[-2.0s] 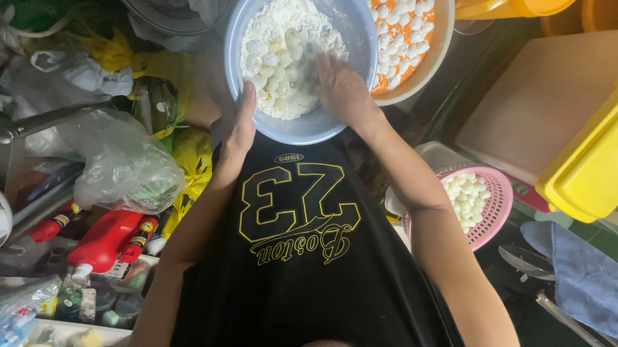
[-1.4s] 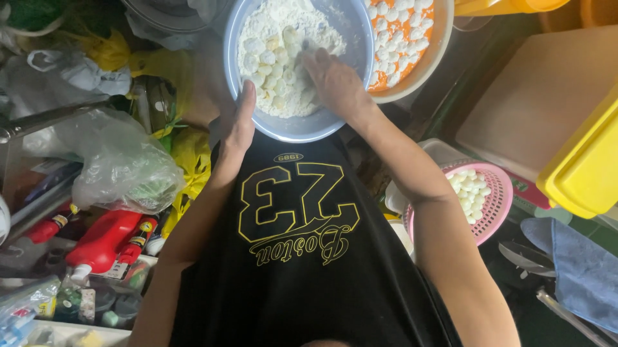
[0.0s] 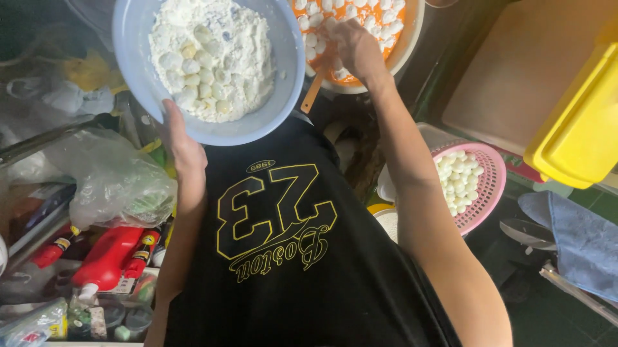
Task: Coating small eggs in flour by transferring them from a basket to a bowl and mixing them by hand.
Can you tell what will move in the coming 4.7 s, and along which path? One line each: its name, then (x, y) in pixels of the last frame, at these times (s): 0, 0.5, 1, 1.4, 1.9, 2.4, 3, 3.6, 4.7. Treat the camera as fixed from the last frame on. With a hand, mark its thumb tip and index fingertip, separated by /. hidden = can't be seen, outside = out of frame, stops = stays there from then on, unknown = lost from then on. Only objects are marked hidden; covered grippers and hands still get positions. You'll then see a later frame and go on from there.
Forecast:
light blue plastic bowl: (209, 52) (256, 58) (250, 58) (251, 54) (251, 56) (243, 55) (218, 52) (212, 56) (259, 59)
handful of floured quail eggs: hidden hidden hidden hidden hidden (277, 46) (311, 17) (326, 30) hidden
left hand: (168, 105)/(159, 87) (205, 95)/(204, 74) (197, 92)/(190, 76) (198, 89)/(203, 85) (198, 91)/(206, 93) (196, 92)/(198, 88) (176, 97)/(174, 78) (172, 104)/(159, 86) (210, 92)/(207, 72)
right hand: (340, 45)/(331, 35) (286, 50)/(278, 30) (301, 34)/(279, 15) (274, 80)/(253, 68) (300, 60)/(274, 60) (281, 66)/(264, 44) (308, 28)/(297, 16) (336, 28)/(331, 26) (313, 67)/(300, 50)

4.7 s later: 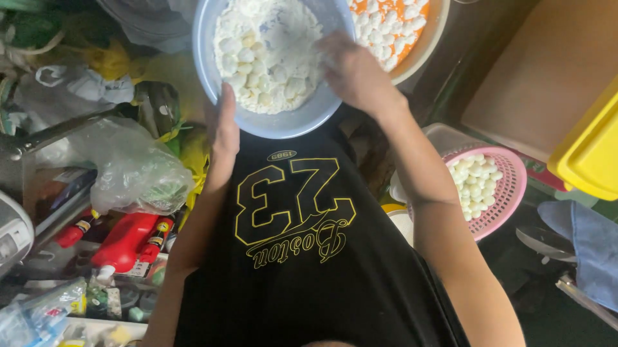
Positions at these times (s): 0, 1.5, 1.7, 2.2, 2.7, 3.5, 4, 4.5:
light blue plastic bowl: (274, 55) (273, 53) (274, 51) (271, 49) (270, 46) (228, 39) (231, 39) (237, 41)
handful of floured quail eggs: hidden hidden hidden hidden (300, 30) hidden hidden outside
left hand: (224, 87)/(223, 67) (222, 83)/(218, 75) (222, 83)/(217, 75) (227, 83)/(219, 62) (222, 81)/(220, 62) (188, 63)/(174, 66) (187, 70)/(178, 69) (193, 83)/(183, 74)
right hand: (329, 65)/(316, 47) (316, 57)/(287, 43) (299, 50)/(289, 18) (281, 84)/(262, 59) (285, 51)/(281, 27) unknown

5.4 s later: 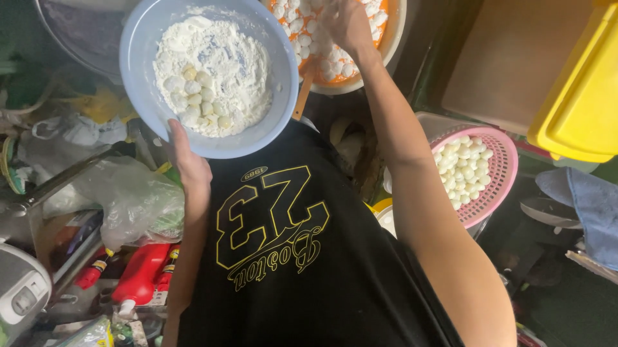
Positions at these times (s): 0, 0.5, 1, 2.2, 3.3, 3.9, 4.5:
light blue plastic bowl: (210, 71) (202, 67) (203, 66) (257, 66) (244, 77) (240, 76) (239, 68)
left hand: (172, 124)/(166, 104) (165, 100)/(158, 103) (170, 98)/(169, 97) (198, 105)/(198, 89) (193, 108)/(192, 81) (189, 108)/(187, 80) (187, 105)/(189, 89)

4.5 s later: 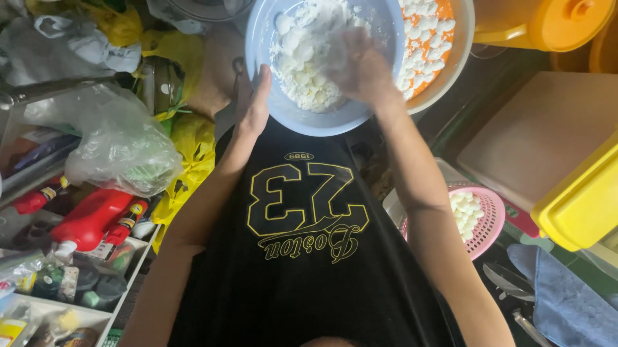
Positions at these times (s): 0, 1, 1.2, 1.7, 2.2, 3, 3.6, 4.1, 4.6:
light blue plastic bowl: (325, 54) (321, 39) (319, 39) (311, 37) (290, 30) (286, 32) (325, 57) (317, 57) (310, 58)
handful of floured quail eggs: hidden hidden (337, 30) (373, 39) (448, 29) hidden hidden hidden hidden
left hand: (266, 67)/(263, 52) (267, 57)/(265, 39) (264, 58)/(256, 39) (257, 60)/(257, 45) (248, 42)/(226, 46) (240, 46)/(222, 46) (267, 74)/(254, 55) (261, 75)/(258, 53) (255, 76)/(255, 51)
right hand: (318, 66)/(331, 34) (330, 43)/(334, 15) (338, 38)/(336, 18) (375, 52)/(365, 42) (439, 27)/(435, 16) (469, 16)/(471, 14) (329, 43)/(336, 8) (321, 39)/(321, 14) (314, 46)/(317, 22)

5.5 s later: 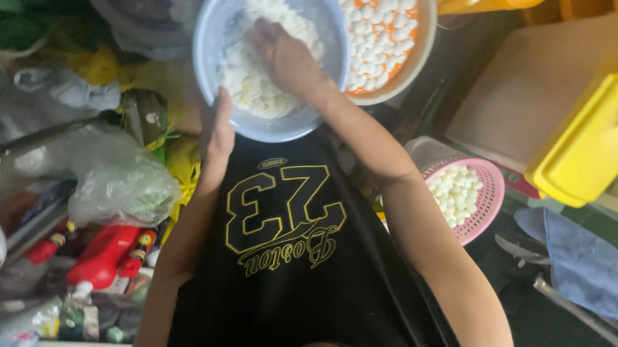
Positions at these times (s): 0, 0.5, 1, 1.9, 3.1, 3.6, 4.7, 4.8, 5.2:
light blue plastic bowl: (271, 58) (263, 53) (255, 49) (225, 45) (287, 64) (276, 58) (264, 54) (270, 55) (285, 60)
handful of floured quail eggs: hidden hidden (280, 46) (367, 62) hidden hidden hidden hidden hidden
left hand: (223, 89)/(222, 75) (214, 88)/(210, 73) (208, 87)/(203, 71) (183, 95)/(174, 75) (233, 84)/(230, 68) (223, 84)/(221, 71) (211, 84)/(217, 73) (216, 82)/(213, 68) (228, 79)/(227, 66)
right hand: (266, 54)/(247, 34) (269, 75)/(253, 56) (287, 64)/(271, 40) (372, 66)/(366, 53) (269, 59)/(241, 58) (256, 55)/(247, 42) (397, 22)/(398, 15) (383, 23)/(377, 25) (268, 92)/(249, 76)

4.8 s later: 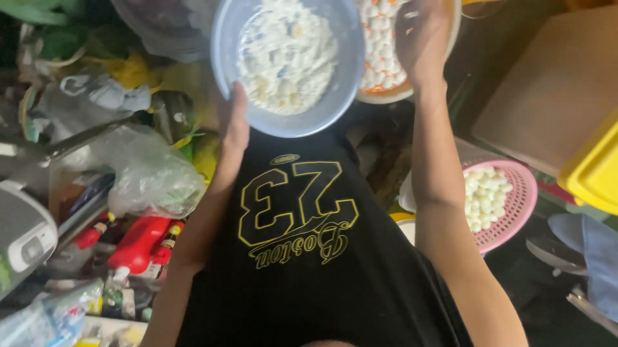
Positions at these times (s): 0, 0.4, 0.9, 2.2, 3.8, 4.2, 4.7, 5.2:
light blue plastic bowl: (288, 55) (302, 60) (298, 62) (301, 63) (269, 50) (298, 57) (292, 53) (294, 50)
left hand: (235, 85)/(233, 70) (246, 82)/(247, 68) (242, 84)/(244, 66) (247, 85)/(242, 75) (220, 77)/(211, 76) (241, 82)/(236, 58) (236, 82)/(228, 65) (239, 79)/(226, 60)
right hand: (405, 17)/(398, 19) (286, 93)/(267, 78) (320, 57)/(310, 42) (332, 76)/(314, 60) (398, 0)/(390, 6) (334, 81)/(294, 58) (317, 60)/(305, 56) (311, 65)/(301, 58)

